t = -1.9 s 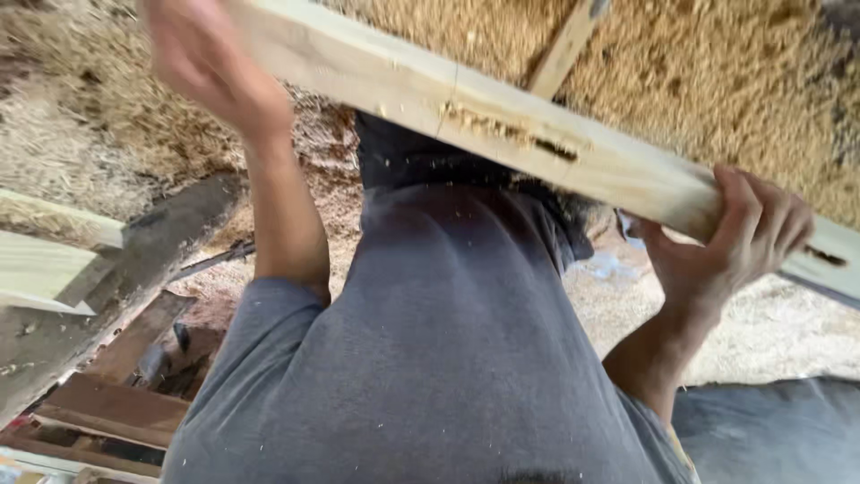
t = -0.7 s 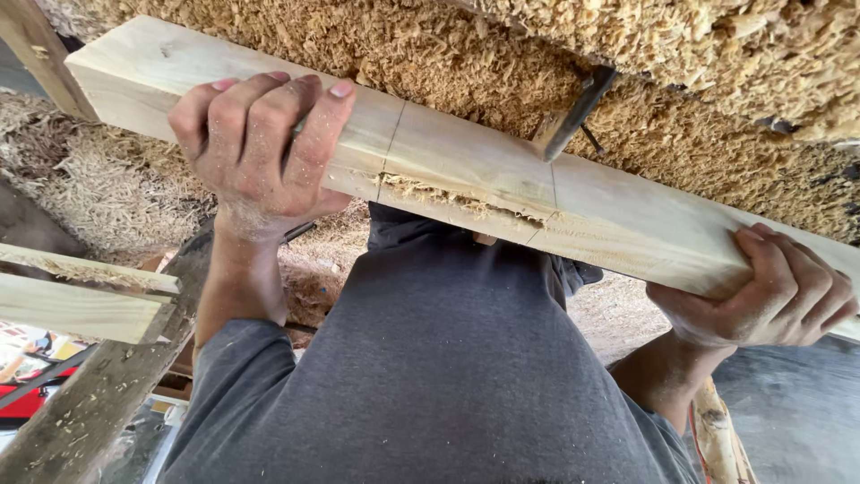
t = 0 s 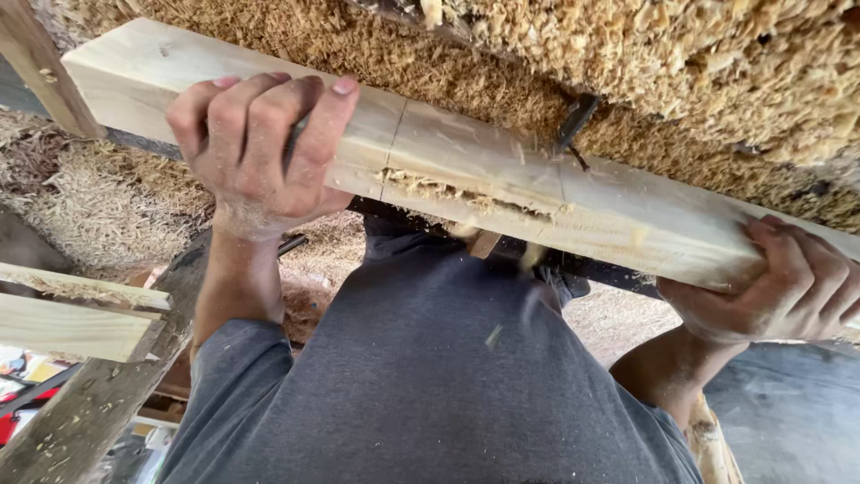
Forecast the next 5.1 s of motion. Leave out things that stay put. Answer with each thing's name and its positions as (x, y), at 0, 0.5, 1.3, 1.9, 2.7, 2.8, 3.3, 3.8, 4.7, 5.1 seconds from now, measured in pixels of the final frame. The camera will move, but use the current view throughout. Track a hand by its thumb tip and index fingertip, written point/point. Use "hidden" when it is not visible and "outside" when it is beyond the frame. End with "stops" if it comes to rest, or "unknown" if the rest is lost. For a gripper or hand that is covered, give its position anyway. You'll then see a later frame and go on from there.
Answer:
long pale wooden beam with mortise slots: (696, 238) (681, 258) (702, 255) (720, 235) (712, 256) (714, 254) (729, 237) (721, 258) (724, 251) (729, 262)
left hand: (375, 187)/(343, 80) (388, 171)/(351, 124) (391, 211)/(367, 126) (386, 150)/(364, 93) (385, 183)/(387, 134) (383, 177)/(388, 130) (389, 140)/(384, 96) (388, 179)/(400, 140) (390, 160)/(395, 117) (387, 178)/(410, 146)
right hand: (657, 245)/(757, 241) (667, 258)/(741, 237) (671, 284)/(756, 261) (717, 236)/(790, 227) (690, 264)/(767, 256) (699, 263)/(770, 253) (726, 239)/(787, 225) (692, 266)/(773, 258) (704, 253)/(779, 239) (716, 258)/(787, 247)

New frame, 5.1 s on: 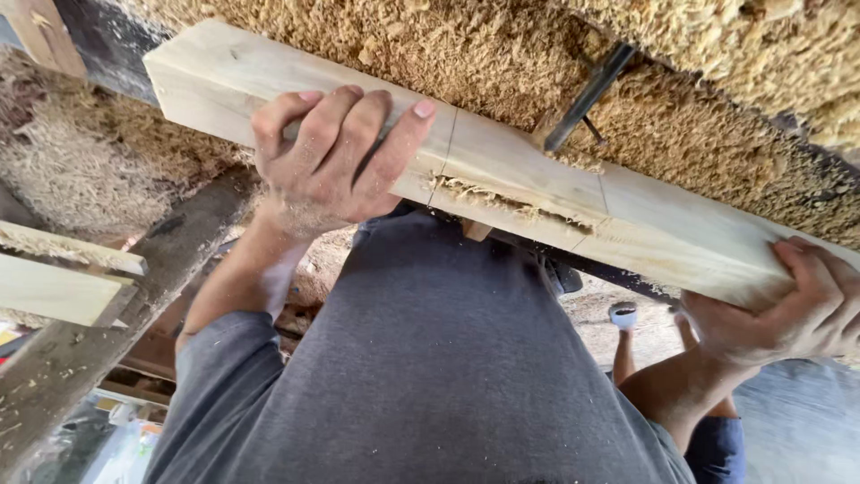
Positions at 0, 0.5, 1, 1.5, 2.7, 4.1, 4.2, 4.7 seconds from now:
long pale wooden beam with mortise slots: (732, 258) (744, 249) (739, 258) (730, 248) (632, 184) (648, 245) (634, 236) (638, 127)
left hand: (390, 144)/(417, 109) (390, 135)/(428, 90) (423, 137)/(424, 83) (392, 181)/(399, 117) (392, 115)/(348, 41) (401, 178)/(347, 119) (403, 169)/(352, 120) (398, 90)/(331, 28)
right hand: (712, 261)/(783, 254) (708, 264)/(794, 263) (726, 250)/(796, 252) (725, 248)/(790, 240) (612, 207)/(708, 212) (552, 224)/(604, 201) (547, 220)/(606, 201) (516, 170)/(617, 148)

